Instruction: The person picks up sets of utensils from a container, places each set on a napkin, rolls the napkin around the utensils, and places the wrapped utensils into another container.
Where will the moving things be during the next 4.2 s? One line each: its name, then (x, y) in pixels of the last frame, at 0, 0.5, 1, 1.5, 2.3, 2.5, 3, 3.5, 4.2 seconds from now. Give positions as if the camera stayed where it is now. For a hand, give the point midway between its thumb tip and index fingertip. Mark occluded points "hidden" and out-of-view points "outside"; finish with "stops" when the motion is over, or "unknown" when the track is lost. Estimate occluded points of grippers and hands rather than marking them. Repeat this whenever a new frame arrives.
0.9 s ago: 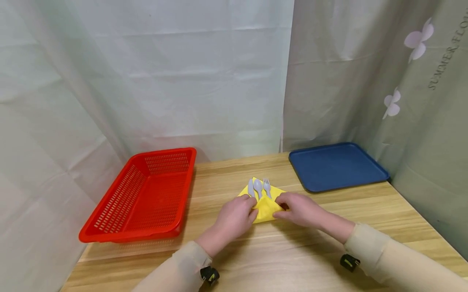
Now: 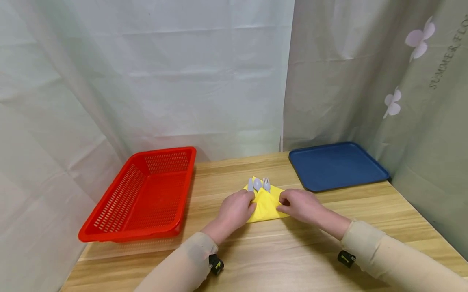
left hand: (245, 206) (246, 206) (246, 204) (250, 205) (258, 219) (258, 221) (259, 222) (263, 222) (265, 223)

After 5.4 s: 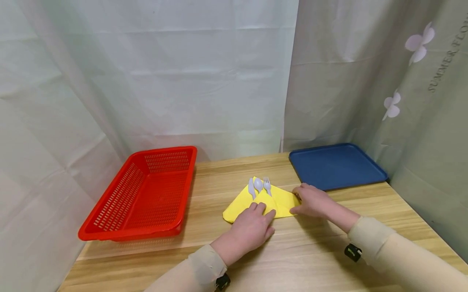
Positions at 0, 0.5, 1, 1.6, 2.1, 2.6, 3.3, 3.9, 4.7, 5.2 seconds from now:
right hand: (284, 205) (285, 206) (287, 210) (286, 206) (286, 212) (284, 211) (276, 205) (270, 206) (267, 207) (262, 208)

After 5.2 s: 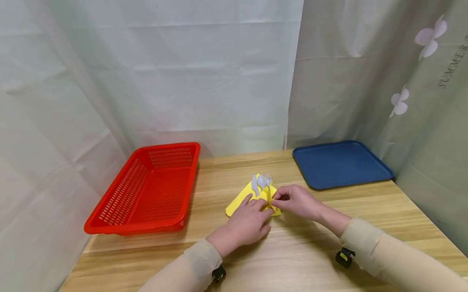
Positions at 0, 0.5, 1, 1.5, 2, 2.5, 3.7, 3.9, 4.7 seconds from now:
left hand: (263, 221) (259, 219) (255, 221) (253, 212) (255, 220) (254, 221) (255, 222) (256, 222) (251, 223)
right hand: (265, 204) (263, 206) (262, 207) (265, 209) (265, 209) (266, 211) (262, 210) (263, 212) (263, 220)

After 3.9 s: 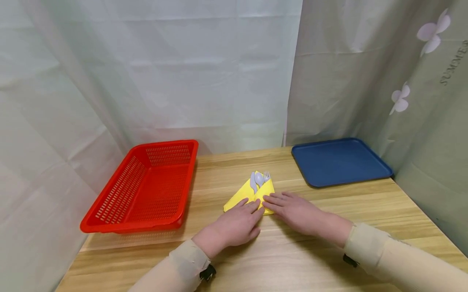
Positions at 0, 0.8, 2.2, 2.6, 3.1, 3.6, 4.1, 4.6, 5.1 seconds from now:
left hand: (254, 220) (249, 221) (227, 206) (228, 207) (231, 207) (230, 210) (237, 208) (241, 206) (243, 204)

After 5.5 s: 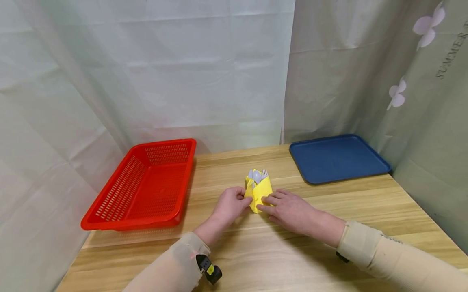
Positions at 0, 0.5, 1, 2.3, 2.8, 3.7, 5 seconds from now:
left hand: (244, 200) (246, 199) (247, 199) (257, 210) (256, 212) (260, 214) (254, 219)
right hand: (255, 214) (255, 214) (257, 214) (273, 216) (279, 206) (270, 218) (268, 216)

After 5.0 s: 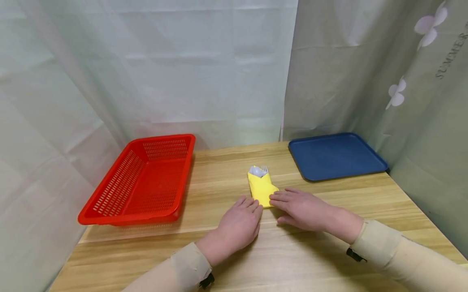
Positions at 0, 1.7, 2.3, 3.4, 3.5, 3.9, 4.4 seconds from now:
left hand: (253, 215) (245, 197) (248, 196) (250, 199) stops

